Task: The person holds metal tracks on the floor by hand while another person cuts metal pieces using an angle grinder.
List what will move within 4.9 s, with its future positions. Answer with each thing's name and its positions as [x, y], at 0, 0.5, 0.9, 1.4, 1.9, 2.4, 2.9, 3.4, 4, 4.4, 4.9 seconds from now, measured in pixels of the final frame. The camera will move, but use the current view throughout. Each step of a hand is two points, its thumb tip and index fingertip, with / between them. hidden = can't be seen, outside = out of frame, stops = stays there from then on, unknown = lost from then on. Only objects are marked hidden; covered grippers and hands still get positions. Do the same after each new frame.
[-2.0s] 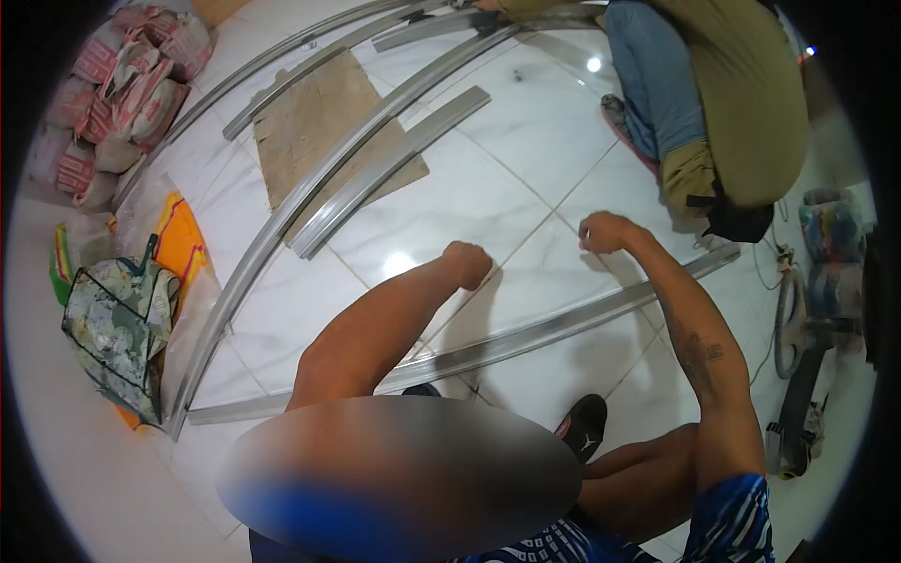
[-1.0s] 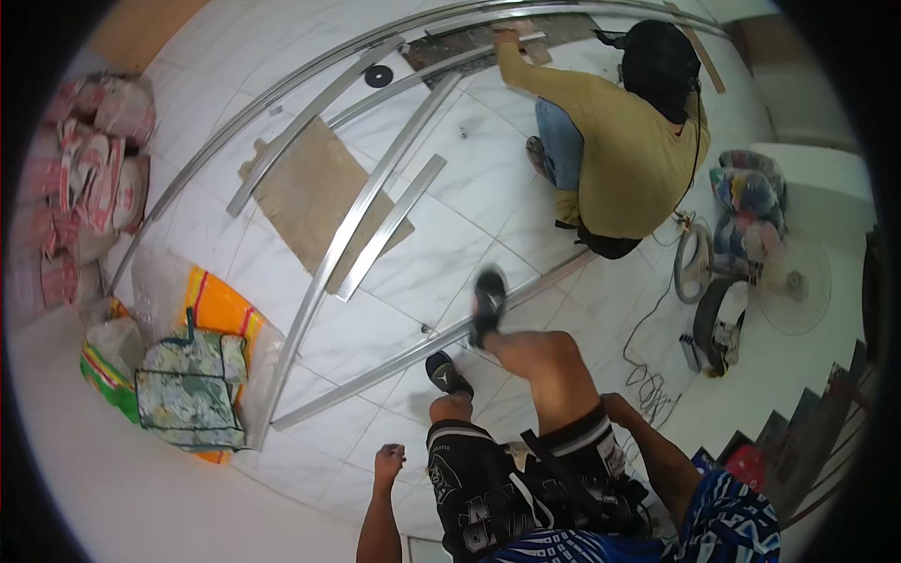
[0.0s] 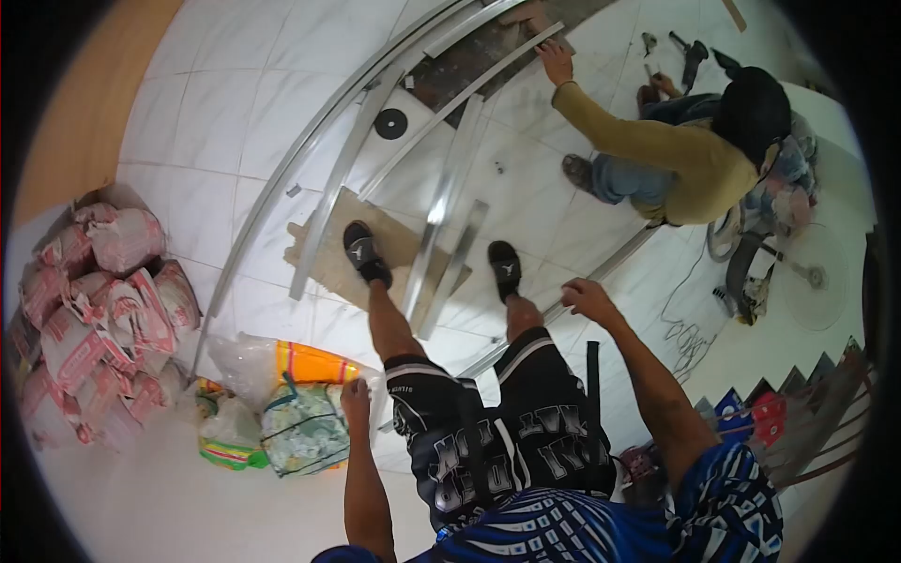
short silver metal track: [450, 106] [450, 106] [450, 106] [462, 102] [464, 98] [467, 96] [466, 95] [456, 103] [467, 95] stops
left hand: [362, 380]/[364, 382] [340, 212]/[331, 206] [395, 177]/[381, 157] [394, 167]/[390, 151] [392, 159]/[388, 146] [392, 159]/[387, 149] [397, 153]/[388, 143] stops
right hand: [566, 291]/[563, 291] [461, 240]/[463, 242] [433, 170]/[440, 175] [419, 119]/[442, 128] [420, 117]/[430, 124] [418, 116]/[416, 119] stops

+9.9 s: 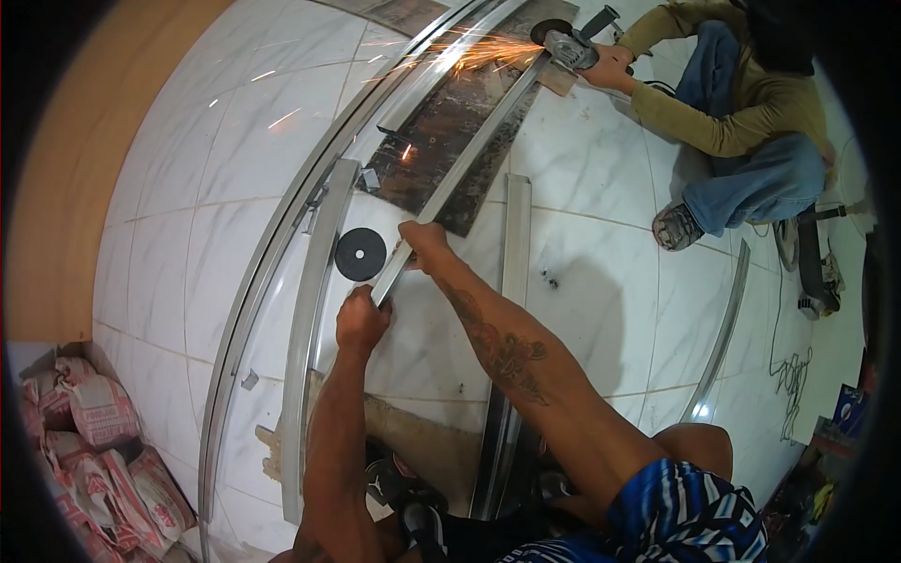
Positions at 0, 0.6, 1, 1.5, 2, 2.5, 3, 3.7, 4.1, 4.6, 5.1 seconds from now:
left hand: [387, 303]/[370, 293] [387, 302]/[373, 295] [388, 302]/[374, 294] [388, 302]/[373, 296] [389, 301]/[372, 295] [389, 303]/[372, 295] [388, 303]/[373, 295] [401, 303]/[372, 294] [411, 309]/[376, 294] stops
right hand: [399, 229]/[401, 235] [399, 228]/[402, 234] [400, 228]/[402, 235] [400, 228]/[401, 234] [400, 228]/[402, 235] [400, 229]/[403, 235] [400, 228]/[401, 236] [403, 229]/[405, 233] [408, 232]/[414, 235] stops

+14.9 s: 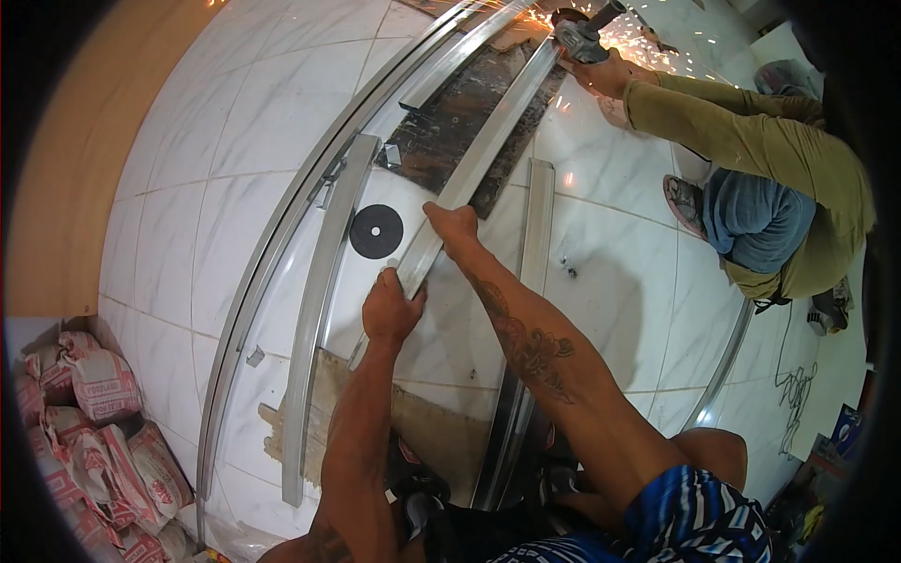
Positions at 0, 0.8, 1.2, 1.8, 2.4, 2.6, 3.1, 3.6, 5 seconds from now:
short silver metal track: [474, 156] [473, 157] [475, 156] [487, 152] [501, 148] [497, 148] [497, 150] [491, 161] [489, 162]
left hand: [423, 288]/[394, 271] [422, 288]/[394, 271] [423, 288]/[393, 268] [426, 294]/[399, 275] [431, 293]/[418, 274] [431, 293]/[419, 274] [429, 294]/[418, 274] [430, 295]/[418, 284] [430, 296]/[419, 287]
right hand: [425, 209]/[435, 216] [424, 209]/[434, 216] [424, 207]/[434, 216] [434, 205]/[433, 211] [443, 206]/[436, 218] stops

